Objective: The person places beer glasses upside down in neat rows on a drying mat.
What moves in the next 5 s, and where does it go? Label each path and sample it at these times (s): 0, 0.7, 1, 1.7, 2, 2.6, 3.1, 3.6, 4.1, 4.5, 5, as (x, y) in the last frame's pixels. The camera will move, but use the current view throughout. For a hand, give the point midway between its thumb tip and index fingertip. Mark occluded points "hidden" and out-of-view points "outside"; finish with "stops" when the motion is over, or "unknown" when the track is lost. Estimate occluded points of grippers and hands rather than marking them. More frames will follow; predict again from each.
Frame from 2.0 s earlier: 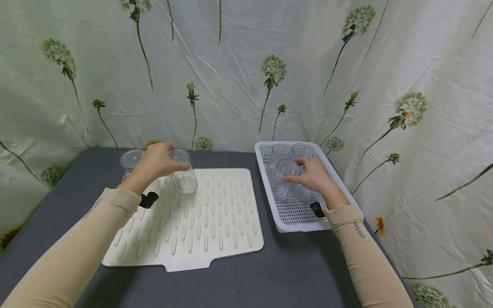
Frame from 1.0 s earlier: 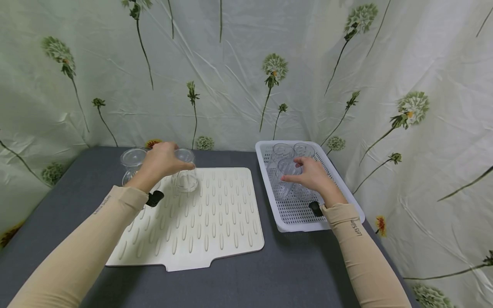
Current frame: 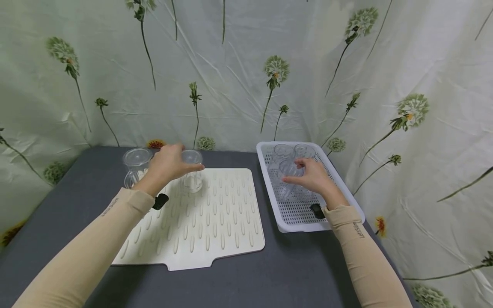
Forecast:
left hand: (190, 158) (190, 158) (189, 157) (193, 155) (198, 155) (206, 161) (217, 169) (222, 176) (226, 184) (225, 189) (225, 194)
right hand: (288, 170) (290, 170) (290, 170) (292, 169) (294, 169) (297, 167) (300, 166) (304, 165) (305, 167) (306, 169) (304, 173)

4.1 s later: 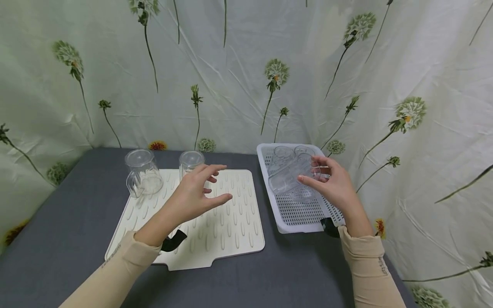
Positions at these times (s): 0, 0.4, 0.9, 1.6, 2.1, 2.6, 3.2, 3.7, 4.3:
clear glass beer mug: (294, 175) (293, 177) (288, 180) (282, 184) (276, 189) (268, 193) (260, 197) (254, 198) (251, 199)
left hand: (227, 184) (226, 189) (225, 195) (230, 201) (232, 202) stops
right hand: (305, 168) (306, 170) (303, 174) (300, 178) (295, 183) (288, 187) (282, 191) (278, 192) (277, 194)

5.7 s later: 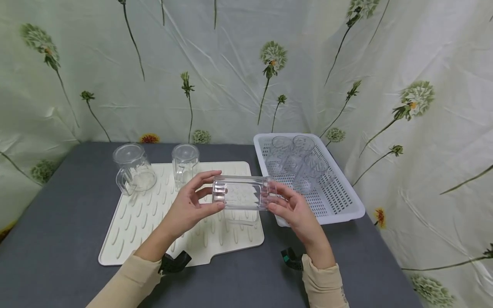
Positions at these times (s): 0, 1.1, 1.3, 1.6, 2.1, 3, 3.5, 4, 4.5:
clear glass beer mug: (241, 192) (238, 182) (236, 178) (233, 172) (233, 167) (237, 164) (235, 161) (233, 159) (233, 157)
left hand: (220, 190) (215, 178) (214, 173) (214, 167) (217, 162) (225, 157) (227, 153) (227, 150) (228, 148)
right hand: (266, 195) (272, 192) (275, 191) (278, 187) (286, 181) (306, 169) (313, 165) (319, 162) (323, 159)

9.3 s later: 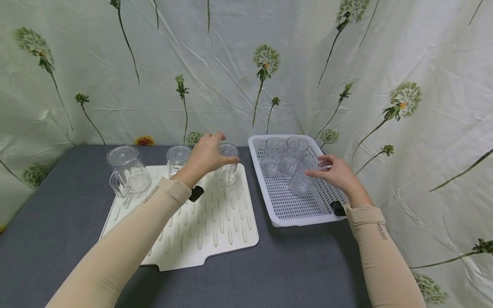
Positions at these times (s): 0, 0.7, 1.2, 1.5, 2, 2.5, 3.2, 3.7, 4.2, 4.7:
clear glass beer mug: (305, 175) (310, 174) (309, 172) (306, 170) (302, 168) (298, 168) (292, 168) (288, 168) (281, 170) (271, 173)
left hand: (229, 149) (225, 149) (219, 150) (215, 151) (208, 157) (201, 167) (194, 179) (192, 186) stops
right hand: (311, 166) (319, 165) (321, 162) (318, 161) (321, 159) (318, 161) (311, 162) (309, 164) (306, 165) (295, 168)

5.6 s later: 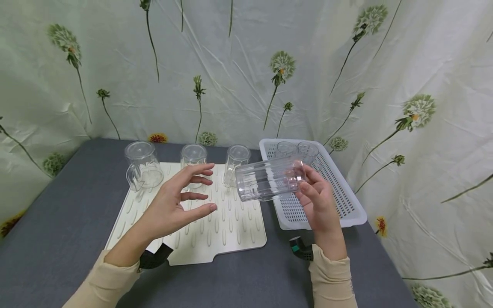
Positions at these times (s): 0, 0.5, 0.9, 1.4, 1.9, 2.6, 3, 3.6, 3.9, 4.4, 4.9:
clear glass beer mug: (269, 179) (259, 184) (249, 186) (245, 187) (241, 189) (236, 189) (232, 189) (220, 191) (212, 192) (197, 193) (185, 194)
left hand: (212, 188) (215, 191) (218, 192) (220, 192) (222, 193) (219, 191) (214, 189) (203, 190) (194, 191) (180, 193) (168, 193)
right hand: (295, 171) (283, 177) (274, 180) (270, 183) (264, 184) (257, 188) (252, 190) (243, 194) (241, 194) (241, 193) (248, 189)

